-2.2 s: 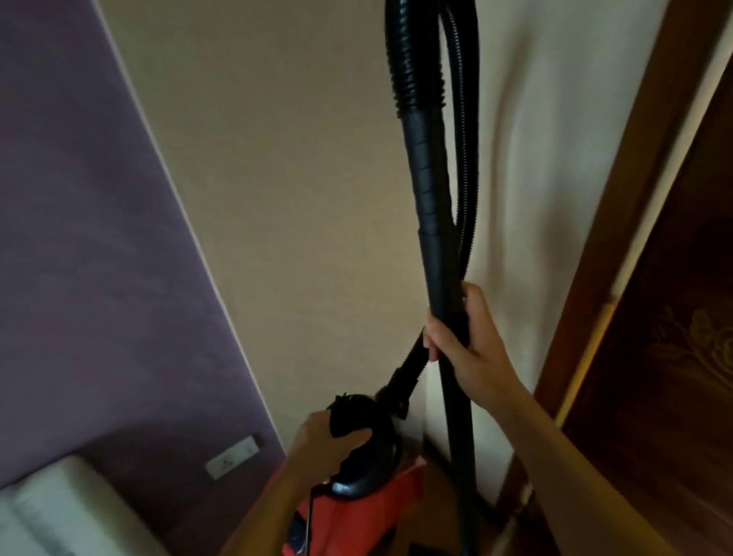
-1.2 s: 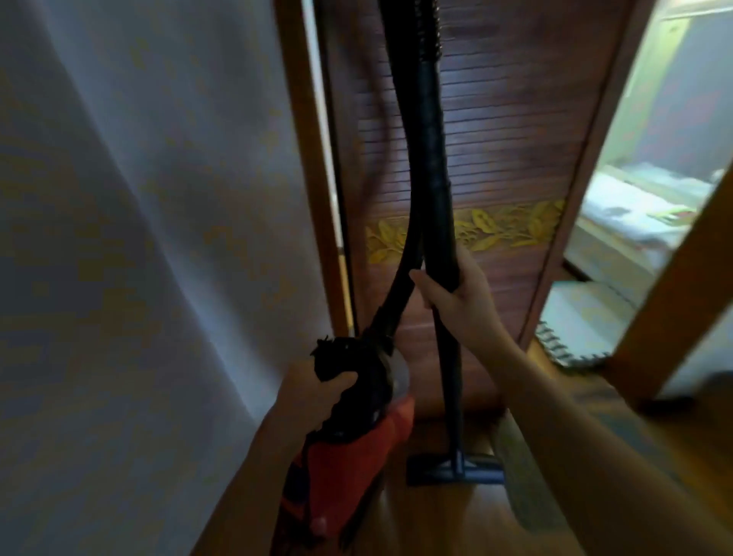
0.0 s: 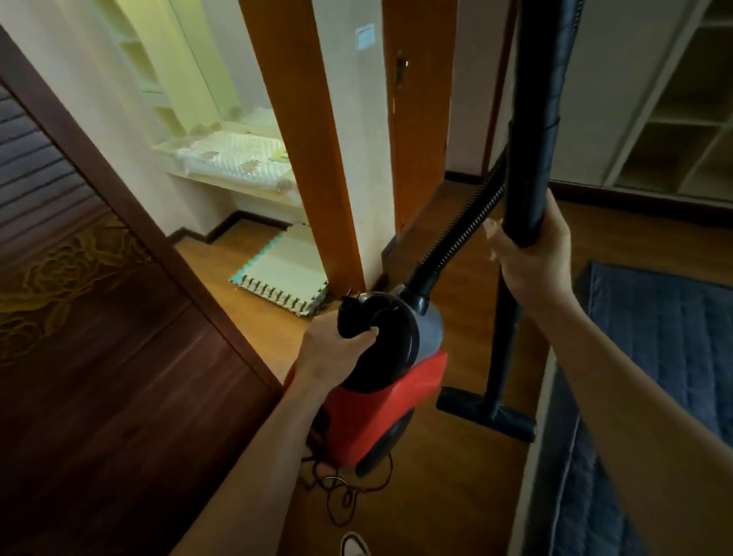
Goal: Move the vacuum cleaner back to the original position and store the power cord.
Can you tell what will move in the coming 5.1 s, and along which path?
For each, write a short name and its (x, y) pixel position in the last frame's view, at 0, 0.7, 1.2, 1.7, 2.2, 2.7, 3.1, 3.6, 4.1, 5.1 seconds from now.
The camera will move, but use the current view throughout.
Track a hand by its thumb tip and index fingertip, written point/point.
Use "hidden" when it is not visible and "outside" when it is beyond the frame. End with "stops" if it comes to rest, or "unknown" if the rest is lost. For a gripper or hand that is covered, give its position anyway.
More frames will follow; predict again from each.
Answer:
red and black vacuum cleaner body: (376, 384) (380, 220) (414, 169) (471, 117) (501, 96) (537, 57) (590, 65) (686, 58) outside outside
black vacuum wand with floor nozzle: (523, 218) (484, 128) (506, 94) (557, 51) (573, 42) (614, 15) (678, 20) outside outside outside
black power cord with plug: (338, 484) (341, 258) (379, 193) (444, 137) (473, 107) (510, 64) (558, 70) (650, 65) (727, 53) hidden
left hand: (375, 329)/(358, 346) (395, 199)/(382, 199) (427, 150)/(417, 148) (478, 104)/(471, 101) (507, 83)/(503, 80) (553, 48)/(541, 48) (602, 54)/(592, 58) (697, 51)/(689, 46) outside outside
right hand: (490, 222)/(506, 207) (467, 140)/(471, 125) (490, 103)/(495, 94) (541, 64)/(548, 52) (560, 54)/(566, 45) (601, 28)/(604, 17) (662, 30)/(668, 22) outside outside outside

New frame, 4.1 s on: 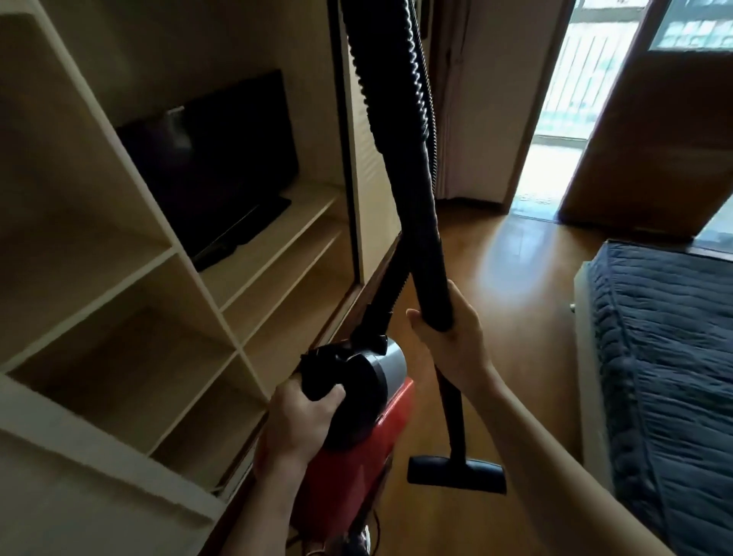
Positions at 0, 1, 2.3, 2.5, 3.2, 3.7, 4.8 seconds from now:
red and black vacuum cleaner body: (349, 436) (411, 231) (484, 140) (490, 132) (512, 114) (497, 110) (470, 164)
black vacuum wand with floor nozzle: (431, 287) (502, 160) (540, 93) (544, 85) (552, 72) (530, 72) (489, 126)
black power cord with plug: (321, 545) hidden (471, 151) (479, 142) (510, 120) (505, 114) (472, 167)
left hand: (343, 387)/(340, 393) (417, 217)/(417, 210) (487, 133)/(486, 129) (492, 125)/(491, 123) (511, 110)/(510, 109) (496, 108)/(495, 107) (470, 162)/(468, 162)
right hand: (408, 315)/(427, 314) (485, 175)/(494, 178) (528, 103)/(532, 101) (533, 94)/(537, 94) (542, 86)/(548, 80) (522, 83)/(526, 81) (483, 135)/(486, 131)

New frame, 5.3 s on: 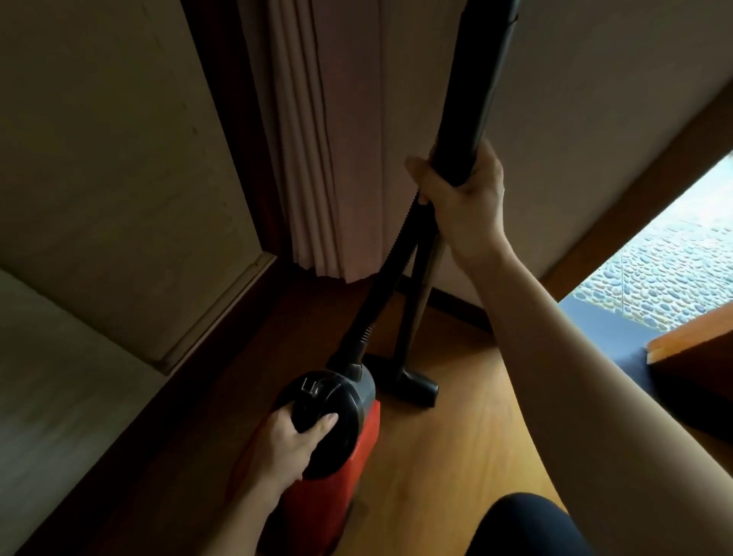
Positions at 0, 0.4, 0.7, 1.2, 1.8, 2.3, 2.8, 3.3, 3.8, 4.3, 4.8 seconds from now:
red and black vacuum cleaner body: (324, 459) (345, 448) (352, 433) (362, 425) (380, 399) (390, 386) (380, 393) (378, 400) (365, 400) stops
black vacuum wand with floor nozzle: (452, 172) (440, 195) (424, 219) (437, 240) (446, 238) (455, 235) (436, 238) (403, 321) stops
black power cord with plug: hidden hidden hidden hidden hidden hidden hidden hidden (311, 496) (311, 501) (296, 534)
left hand: (337, 415)/(322, 427) (354, 422)/(340, 422) (355, 420)/(346, 414) (361, 389)/(362, 406) (389, 343)/(383, 366) (399, 335)/(395, 353) (393, 338)/(387, 360) (389, 337)/(387, 352) (316, 372)/(316, 379) (311, 425)/(300, 383) (335, 435)/(356, 399)
right hand: (412, 165)/(438, 165) (409, 194)/(431, 171) (397, 270)/(408, 257) (413, 253)/(425, 247) (427, 241)/(438, 235) (433, 248)/(442, 243) (416, 249)/(424, 246) (422, 318)/(448, 297) (406, 441)/(417, 420) (338, 482)/(347, 456) (321, 482)/(324, 479)

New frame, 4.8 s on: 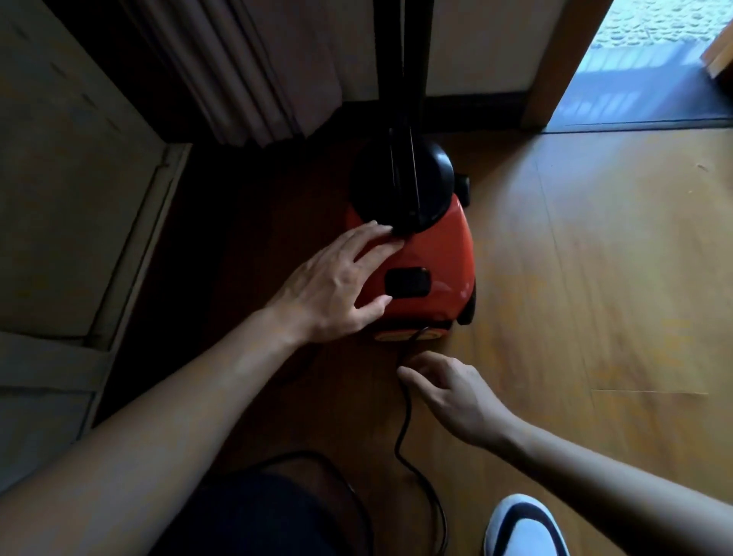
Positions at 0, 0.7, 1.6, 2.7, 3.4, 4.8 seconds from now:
black power cord with plug: (401, 447) (396, 454) (428, 491) (365, 440) (431, 431) (423, 433)
left hand: (391, 298)/(396, 237) (388, 319)/(395, 246) (375, 316)/(394, 247) (390, 332)/(397, 246) (389, 326)/(396, 245) (391, 320)/(404, 243)
right hand: (401, 370)/(400, 367) (370, 346)/(356, 365) (461, 329)/(468, 344) (366, 342)/(362, 375) (470, 308)/(456, 341) (457, 331)/(459, 343)

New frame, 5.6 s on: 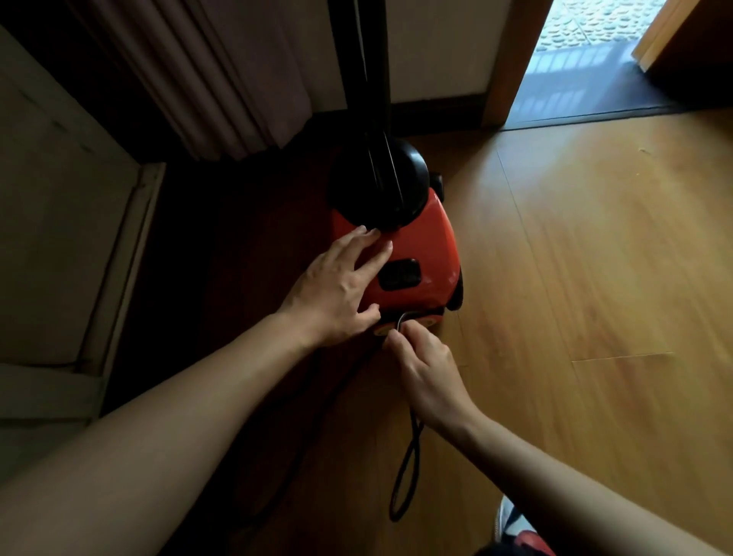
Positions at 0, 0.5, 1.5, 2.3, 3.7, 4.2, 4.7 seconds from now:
black power cord with plug: (378, 430) (358, 431) (386, 378) (365, 399) (362, 407) (366, 429) (392, 437)
left hand: (383, 304)/(388, 237) (381, 302)/(385, 239) (369, 328)/(379, 243) (373, 312)/(383, 242) (372, 302)/(385, 242) (375, 328)/(383, 244) (366, 322)/(381, 244)
right hand: (391, 330)/(389, 354) (351, 334)/(336, 349) (458, 309)/(463, 324) (438, 305)/(428, 332) (367, 339)/(362, 351) (356, 341)/(352, 375) (425, 332)/(418, 343)

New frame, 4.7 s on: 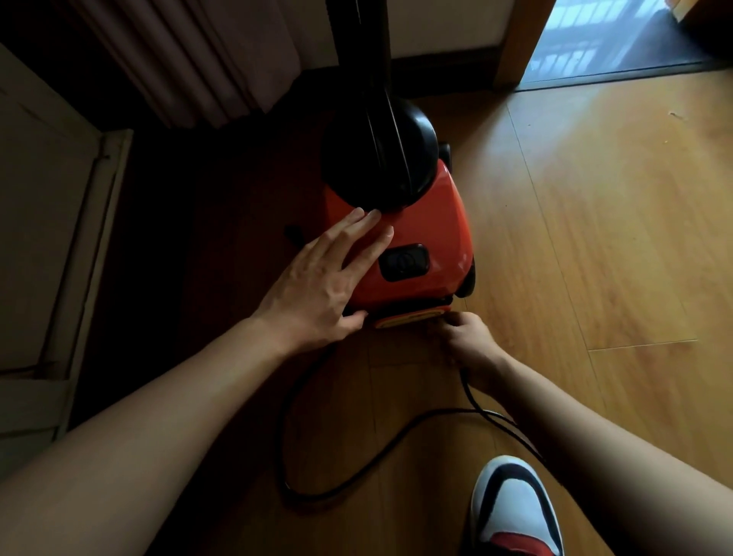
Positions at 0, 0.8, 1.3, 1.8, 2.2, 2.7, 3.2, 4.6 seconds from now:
black power cord with plug: (395, 436) (406, 440) (361, 455) (361, 448) (379, 446) (407, 453) (362, 489) (482, 382)
left hand: (366, 316)/(383, 226) (378, 310)/(390, 225) (382, 286)/(388, 223) (375, 291)/(386, 227) (372, 291)/(385, 226) (374, 292)/(385, 227) (373, 293)/(386, 227) (369, 297)/(383, 228)
right hand: (430, 322)/(422, 334) (456, 293)/(444, 325) (363, 320)/(339, 336) (362, 329)/(361, 355) (435, 335)/(444, 343) (474, 288)/(474, 308) (382, 308)/(377, 332) (471, 291)/(476, 307)

